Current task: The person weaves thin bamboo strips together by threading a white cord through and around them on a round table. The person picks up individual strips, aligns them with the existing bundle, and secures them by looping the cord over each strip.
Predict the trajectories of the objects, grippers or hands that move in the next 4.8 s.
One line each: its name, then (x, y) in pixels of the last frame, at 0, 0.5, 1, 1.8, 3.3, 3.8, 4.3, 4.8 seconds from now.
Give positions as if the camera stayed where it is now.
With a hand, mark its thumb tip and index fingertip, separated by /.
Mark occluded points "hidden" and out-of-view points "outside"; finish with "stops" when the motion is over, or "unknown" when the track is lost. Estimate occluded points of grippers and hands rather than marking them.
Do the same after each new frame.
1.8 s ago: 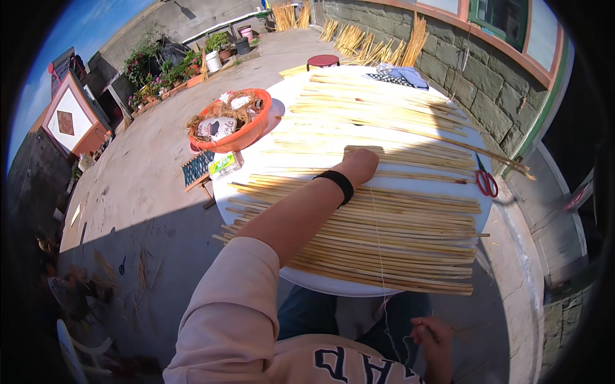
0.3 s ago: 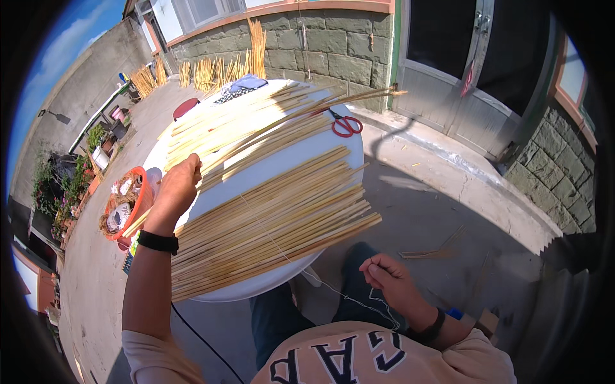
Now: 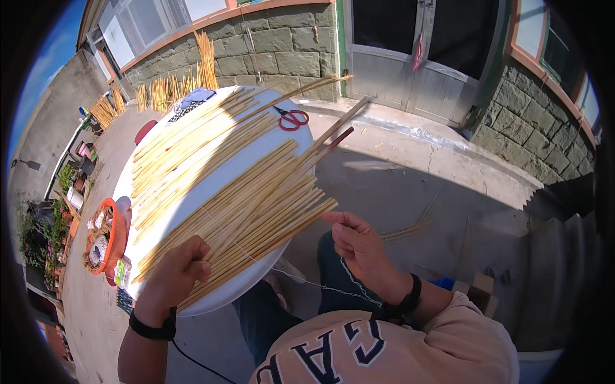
pair of bamboo strips, one dark-tipped: (235, 226) (307, 262) (287, 256) (210, 243) (155, 177) (171, 157) (170, 175) (187, 182)
white cord: (307, 281) (312, 284) (295, 279) (278, 272) (288, 273) stops
left hand: (205, 265)/(204, 260) (275, 306)/(279, 302) (266, 293)/(270, 291) (190, 222)/(197, 217) (135, 164)/(139, 166) (161, 154)/(162, 155) (162, 164)/(165, 166) (176, 180)/(180, 184)
right hand: (337, 228)/(328, 222) (324, 249)/(317, 242) (322, 240)/(315, 240) (292, 283)/(290, 283) (321, 268)/(315, 276) (327, 262)/(322, 271) (323, 264)/(318, 272) (321, 267)/(316, 276)

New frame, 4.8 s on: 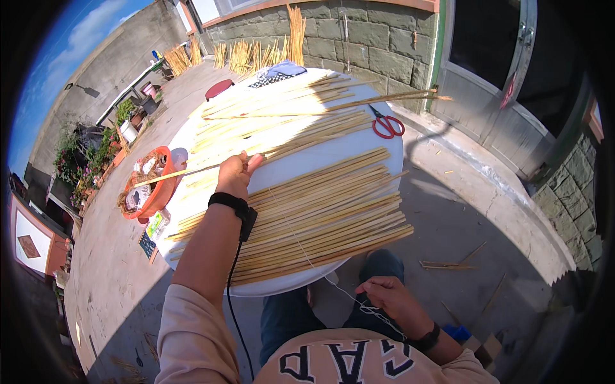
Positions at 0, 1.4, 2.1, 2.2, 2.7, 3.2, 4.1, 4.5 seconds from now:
single bamboo strip: hidden (266, 181) (269, 177) (269, 176) (252, 146) (255, 115) stops
pair of pale bamboo strips: hidden hidden hidden hidden hidden (263, 174) (248, 134) (321, 286)
white cord: (332, 282) (343, 297) (339, 295) (339, 294) (343, 293) (340, 293) (340, 285) (358, 285)
left hand: (244, 151)/(247, 155) (256, 185)/(254, 176) (256, 185)/(252, 177) (256, 185)/(253, 177) (239, 147)/(239, 139) (259, 184)/(253, 174) (240, 148)/(241, 143) (259, 302)/(269, 300)
right hand: (367, 285)/(359, 291) (382, 287)/(380, 289) (380, 287)/(378, 290) (380, 287)/(378, 290) (381, 286)/(378, 289) (382, 285)/(380, 289) (381, 281)/(378, 284) (445, 260)/(435, 251)

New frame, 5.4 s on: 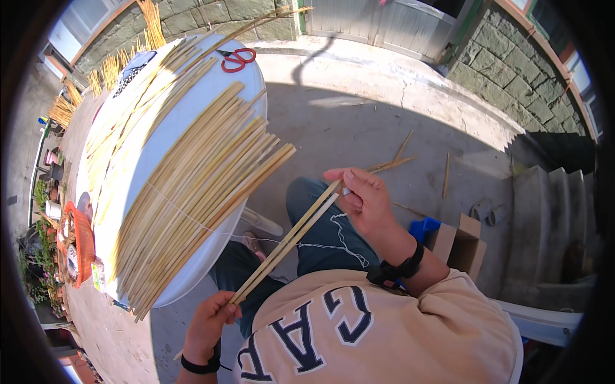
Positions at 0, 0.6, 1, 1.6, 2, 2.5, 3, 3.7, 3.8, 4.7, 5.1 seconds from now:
pair of pale bamboo strips: (267, 266) (269, 259) (270, 259) (273, 261) (272, 262) (258, 273) (260, 266) (268, 259) (270, 256) (151, 222) (143, 174)
white cord: (264, 240) (257, 238) (263, 237) (281, 201) (283, 192) (281, 222) (267, 230) (255, 236) (257, 236) (258, 236) (256, 241)
left hand: (233, 308)/(241, 303) (237, 301)/(245, 297) (243, 294)/(251, 288) (263, 275)/(270, 265) (265, 269)/(271, 267) (256, 276)/(264, 275) (258, 272)/(267, 269) (260, 274)/(264, 269) (260, 272)/(265, 266) (143, 242)/(150, 240) (135, 184)/(139, 187)
right hand: (350, 173)/(332, 172) (345, 178)/(327, 172) (345, 174)/(328, 175) (369, 148)/(357, 153) (364, 150)/(355, 157) (357, 155)/(347, 162) (339, 186)/(322, 187) (306, 203)/(296, 211) (309, 200)/(299, 209) (306, 225)/(288, 221) (306, 227)/(293, 226)

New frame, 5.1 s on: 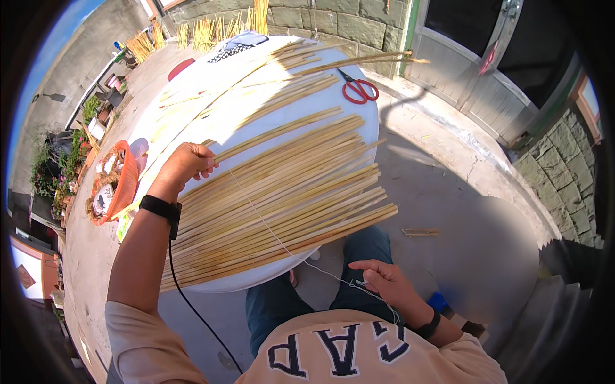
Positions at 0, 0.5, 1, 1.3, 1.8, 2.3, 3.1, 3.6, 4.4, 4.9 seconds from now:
pair of pale bamboo strips: (223, 156) (231, 155) (233, 163) (230, 170) (231, 171) (233, 168) (234, 160) stops
white cord: (312, 267) (308, 268) (301, 271) (299, 271) (300, 270) (309, 268) (307, 267) (305, 268) (306, 268) (313, 266)
left hand: (211, 162)/(214, 167) (221, 160)/(223, 164) (224, 166)/(226, 168) (220, 174)/(222, 177) (222, 173)/(224, 176) (225, 172)/(227, 175) (225, 165)/(227, 167) (225, 165)/(227, 167) (226, 165)/(228, 166) (228, 163)/(231, 163)
right hand: (364, 273)/(352, 267) (354, 270)/(344, 266) (351, 272)/(344, 273) (351, 271)/(343, 273) (352, 269)/(343, 270) (357, 267)/(348, 268) stops

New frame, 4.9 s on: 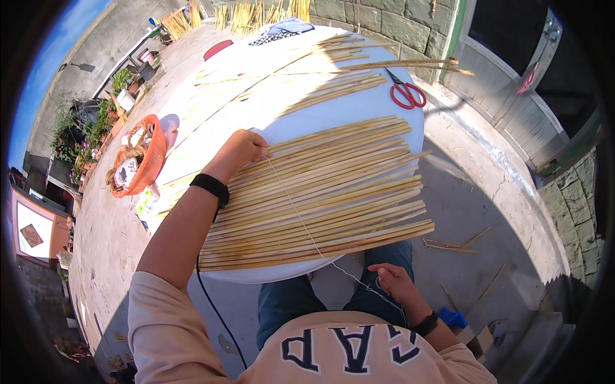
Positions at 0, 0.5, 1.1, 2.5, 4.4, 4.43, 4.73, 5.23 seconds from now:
pair of pale bamboo strips: (271, 149) (274, 146) (296, 187) (358, 249) (333, 253) (333, 254) (335, 259) (339, 266)
white cord: (334, 265) (337, 261) (339, 273) (348, 277) (341, 267) (340, 267) (342, 268) (323, 247)
left hand: (264, 150)/(266, 150) (265, 146)/(267, 148) (281, 195)/(284, 193) (342, 259)/(349, 259) (321, 264)/(329, 264) (320, 264)/(328, 263) (323, 266)/(331, 268) (326, 273)/(336, 273)
right hand: (379, 270)/(370, 270) (381, 271)/(374, 269) (382, 281)/(373, 277) (369, 274)/(361, 265) (354, 284)/(350, 281) stops

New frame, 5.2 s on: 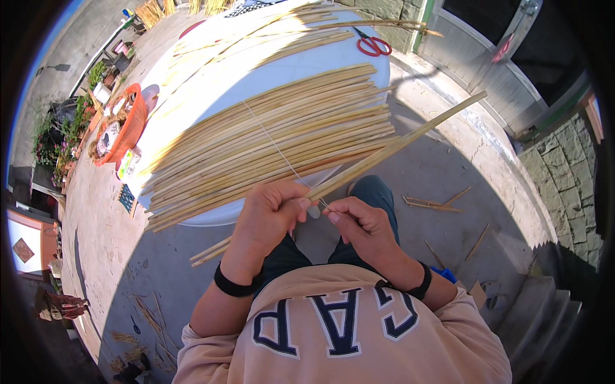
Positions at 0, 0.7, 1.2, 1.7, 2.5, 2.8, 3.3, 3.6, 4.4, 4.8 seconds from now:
pair of pale bamboo strips: (317, 194) (323, 205) (328, 212) (328, 212) (310, 204) (313, 197) (273, 188) (290, 184) (298, 190) (305, 192)
white cord: (300, 179) (307, 185) (311, 190) (304, 186) (303, 171) (305, 172) (320, 199) (317, 193) (325, 200) (291, 170)
left hand: (305, 202)/(314, 203) (307, 212)/(317, 210) (312, 217)/(320, 216) (320, 217)/(327, 210) (317, 207)/(314, 192) (322, 207)/(322, 186) (234, 181)/(216, 150) (124, 187)/(117, 180) (167, 244)/(170, 239) (159, 244)/(160, 237)
right hand: (334, 216)/(327, 214) (336, 221)/(329, 219) (337, 223)/(330, 222) (333, 218)/(329, 216) (334, 202)/(332, 207) (345, 197)/(343, 201) (348, 178)/(345, 187) (351, 176)/(350, 183) (348, 180)/(344, 186) (314, 197)/(306, 202)

